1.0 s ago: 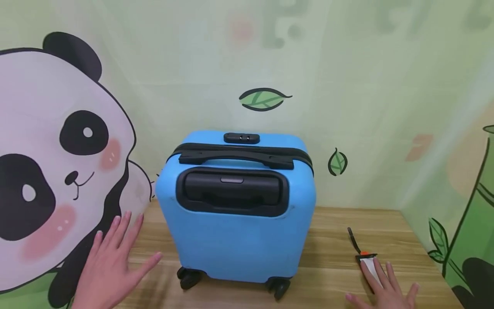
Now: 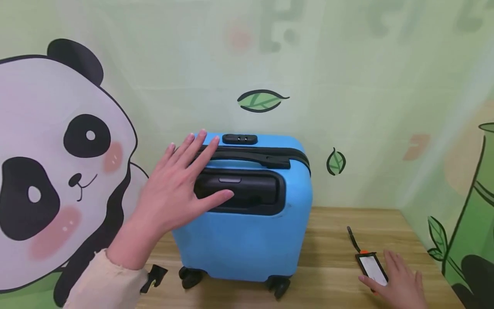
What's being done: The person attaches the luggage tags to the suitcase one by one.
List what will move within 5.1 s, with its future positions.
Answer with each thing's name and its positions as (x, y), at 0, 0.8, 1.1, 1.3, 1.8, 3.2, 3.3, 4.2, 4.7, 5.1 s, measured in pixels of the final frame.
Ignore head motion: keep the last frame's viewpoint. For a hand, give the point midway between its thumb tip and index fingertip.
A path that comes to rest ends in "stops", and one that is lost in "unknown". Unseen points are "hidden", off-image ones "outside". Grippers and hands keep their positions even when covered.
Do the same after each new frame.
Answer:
black and orange luggage tag: (373, 270) (373, 270) (373, 270) (372, 269) (369, 268) (383, 225) (384, 218) (328, 175) (311, 178) (303, 180)
right hand: (361, 255) (357, 248) (356, 249) (355, 249) (351, 249) (361, 204) (361, 198) (312, 156) (297, 157) (289, 158)

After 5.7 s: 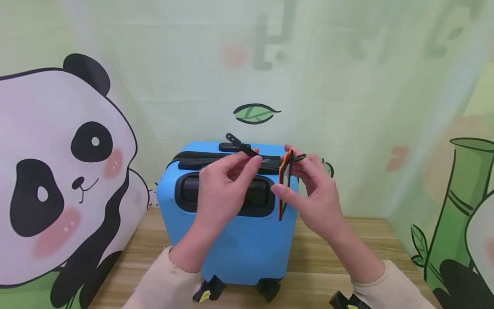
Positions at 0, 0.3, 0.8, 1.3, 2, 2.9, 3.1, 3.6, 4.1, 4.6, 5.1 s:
black and orange luggage tag: (285, 185) (280, 189) (272, 193) (270, 193) (264, 198) (265, 200) (263, 199) (266, 195) (261, 191) (261, 193) (253, 192)
left hand: (256, 158) (253, 156) (252, 154) (250, 153) (248, 151) (247, 151) (248, 152) (251, 154) (252, 156) (252, 153) (250, 152)
right hand: (275, 167) (270, 171) (263, 176) (262, 174) (265, 176) (270, 173) (270, 173) (268, 171) stops

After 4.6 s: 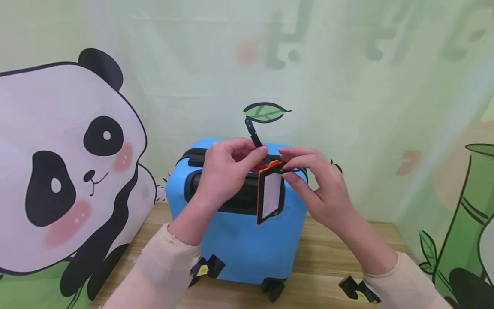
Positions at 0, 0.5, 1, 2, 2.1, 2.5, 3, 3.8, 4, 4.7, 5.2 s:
black and orange luggage tag: (271, 193) (263, 192) (267, 191) (272, 201) (273, 204) (272, 216) (268, 206) (255, 201) (253, 207) stops
left hand: (262, 152) (261, 151) (258, 152) (244, 152) (244, 156) (242, 162) (238, 162) stops
right hand: (281, 171) (278, 168) (274, 171) (275, 176) (277, 179) (274, 189) (267, 181) (252, 178) (249, 186) (251, 185) (253, 181)

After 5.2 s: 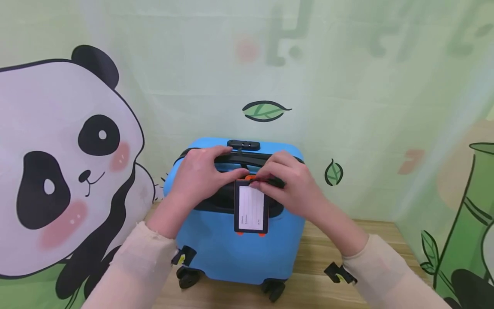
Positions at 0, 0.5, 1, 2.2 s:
left hand: (236, 161) (238, 159) (240, 148) (251, 147)

